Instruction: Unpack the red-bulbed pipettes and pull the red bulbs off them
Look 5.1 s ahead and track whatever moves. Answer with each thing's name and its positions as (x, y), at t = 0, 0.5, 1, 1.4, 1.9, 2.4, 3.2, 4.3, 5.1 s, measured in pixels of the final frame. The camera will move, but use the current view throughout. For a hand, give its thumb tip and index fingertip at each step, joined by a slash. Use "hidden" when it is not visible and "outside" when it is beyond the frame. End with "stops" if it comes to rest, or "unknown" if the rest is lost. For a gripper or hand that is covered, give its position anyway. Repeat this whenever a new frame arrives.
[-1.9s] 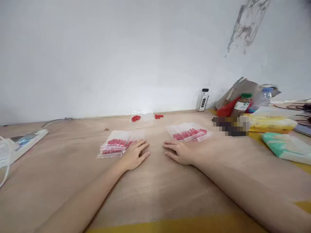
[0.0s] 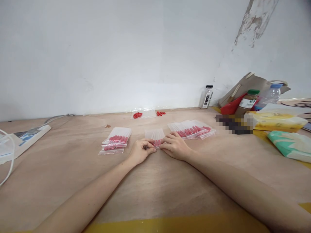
clear zip bag: (155, 138) (152, 137) (156, 144) (159, 147) (155, 148) stops
bunch of red-bulbed pipettes: hidden hidden hidden hidden (156, 144) (157, 146) (166, 142) (169, 133) (168, 135)
left hand: (156, 149)/(155, 150) (155, 145)/(156, 148) (152, 147)/(153, 147) (150, 147)/(153, 141) (150, 152)/(148, 146) (150, 151)/(150, 143) (151, 152)/(152, 144) (141, 151)/(149, 146) (148, 151)/(152, 144)
right hand: (161, 146)/(160, 149) (158, 145)/(158, 147) (168, 149)/(167, 152) (167, 141)/(165, 139) (164, 147)/(159, 143) (163, 150)/(162, 147) (168, 141)/(167, 138) (170, 140)/(166, 138) (164, 149)/(162, 147)

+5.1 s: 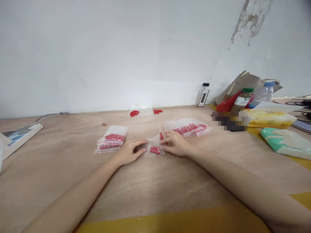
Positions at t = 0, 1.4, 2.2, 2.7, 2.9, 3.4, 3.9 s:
clear zip bag: (153, 147) (154, 150) (150, 154) (140, 139) (126, 131) (129, 130) (129, 130)
clear zip bag: (115, 134) (115, 134) (115, 134) (115, 134) (115, 134) (113, 134) (139, 130)
bunch of red-bulbed pipettes: (153, 150) (177, 116) (159, 133) stops
left hand: (145, 149)/(149, 142) (150, 149)/(156, 142) (145, 147)/(144, 145) (135, 136)/(135, 131) (123, 132)/(119, 125) (109, 132)/(106, 131) (135, 129)/(134, 130)
right hand: (162, 147)/(159, 145) (181, 117)/(182, 115) (164, 136)/(158, 135) (164, 138)/(161, 137) (164, 138)/(160, 137) (164, 138)/(162, 137) (164, 140)/(161, 139)

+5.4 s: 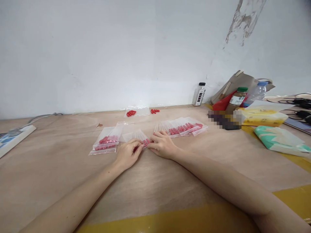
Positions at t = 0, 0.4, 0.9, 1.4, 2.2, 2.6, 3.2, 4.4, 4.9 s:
clear zip bag: (137, 138) (137, 138) (143, 144) (153, 154) (156, 154) (155, 154) (153, 153) (151, 153) (151, 155)
bunch of red-bulbed pipettes: hidden hidden hidden hidden hidden (156, 151) (158, 150) (162, 125) (157, 131)
left hand: (144, 145)/(143, 151) (144, 146)/(144, 150) (140, 141)/(141, 145) (155, 164)/(155, 144) (153, 162)/(155, 147) (153, 160)/(153, 145) (153, 158)/(153, 146) (149, 158)/(149, 145) (149, 129)/(150, 128)
right hand: (148, 144)/(149, 147) (147, 146)/(150, 147) (157, 150)/(155, 152) (164, 149)/(161, 147) (165, 154)/(161, 151) (160, 161)/(161, 151) (161, 155)/(157, 150) (163, 125)/(159, 125) (154, 134)/(156, 133)

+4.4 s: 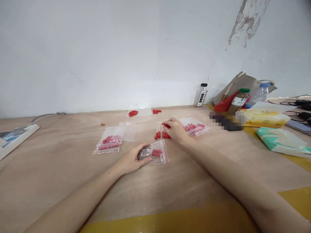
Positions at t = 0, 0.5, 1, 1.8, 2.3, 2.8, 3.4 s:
clear zip bag: (153, 153) (153, 155) (153, 155) (156, 154) (153, 155) (155, 156) (150, 159)
bunch of red-bulbed pipettes: (165, 125) (160, 131) stops
bunch of red-bulbed pipettes: (155, 153) (155, 153) (155, 153) (155, 153) (158, 154) (168, 150) (182, 120)
left hand: (152, 158)/(151, 145) (151, 129)/(152, 128) (160, 133)/(154, 128) (151, 156)/(154, 147) (152, 159)/(154, 147) (152, 161)/(154, 146) (142, 152)/(141, 148)
right hand: (165, 126)/(161, 125) (157, 134)/(158, 133) (166, 126)/(163, 124) (170, 152)/(168, 152) (160, 159)/(159, 155) (169, 156)/(168, 155) (183, 118)/(184, 115)

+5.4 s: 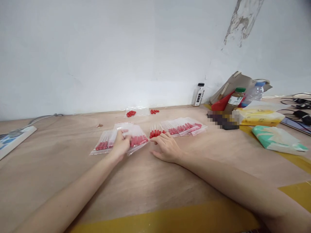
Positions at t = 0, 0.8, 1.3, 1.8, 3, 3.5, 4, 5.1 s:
clear zip bag: (132, 138) (141, 143) (143, 145) (142, 143) (156, 163) (155, 161) stops
left hand: (129, 134)/(127, 130) (146, 153)/(148, 155) (147, 155)/(145, 155) (145, 152)/(145, 155) (148, 162)/(152, 155) stops
right hand: (152, 150)/(151, 141) (152, 148)/(153, 148) (152, 149)/(152, 151) (149, 151)/(146, 155) (169, 155)/(164, 153) (166, 159)/(157, 155) (164, 157)/(160, 154) (168, 163)/(163, 156)

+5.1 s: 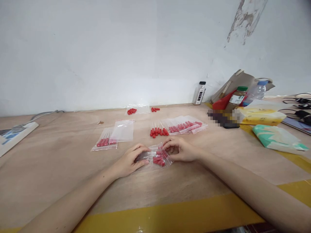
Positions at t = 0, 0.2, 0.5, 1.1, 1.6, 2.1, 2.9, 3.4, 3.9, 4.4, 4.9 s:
bunch of red-bulbed pipettes: (159, 152) (159, 152) (163, 151) (172, 150) (175, 150) (180, 140) (145, 132) (146, 136) (145, 133) stops
bunch of red-bulbed pipettes: (157, 161) (157, 161) (157, 161) (157, 161) (157, 161) (152, 160) (153, 160) (153, 160) (153, 160) (154, 157) (159, 154)
right hand: (167, 160)/(162, 153) (166, 160)/(164, 154) (169, 158)/(166, 151) (177, 156)/(172, 148) (180, 154)/(175, 148) (185, 137)/(182, 136) (145, 136)/(144, 134) (145, 142)/(145, 135) (165, 154)/(162, 154) (161, 163)/(156, 158) (164, 159)/(162, 155)

